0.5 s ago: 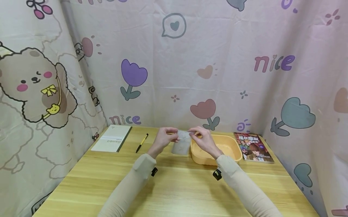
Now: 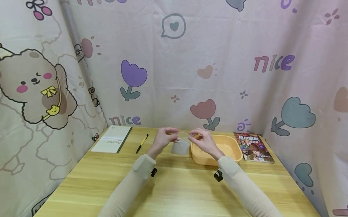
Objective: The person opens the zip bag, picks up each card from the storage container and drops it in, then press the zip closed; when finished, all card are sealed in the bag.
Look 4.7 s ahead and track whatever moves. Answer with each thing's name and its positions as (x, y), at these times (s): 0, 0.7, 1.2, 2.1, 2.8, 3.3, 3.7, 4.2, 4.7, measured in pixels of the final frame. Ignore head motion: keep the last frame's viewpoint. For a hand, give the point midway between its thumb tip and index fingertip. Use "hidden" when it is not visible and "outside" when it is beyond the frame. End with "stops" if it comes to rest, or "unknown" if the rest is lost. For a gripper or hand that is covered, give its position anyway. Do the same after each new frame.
clear zip bag with cards: (181, 144) (184, 147) (183, 147) (183, 147) (181, 150) (180, 151) (180, 151) (177, 150) (175, 150)
left hand: (175, 133) (176, 135) (172, 135) (172, 138) (176, 139) (177, 140) (175, 140) (170, 141) (166, 141)
right hand: (186, 137) (188, 137) (187, 135) (183, 140) (180, 140) (177, 141) (178, 140) (178, 137) (181, 136)

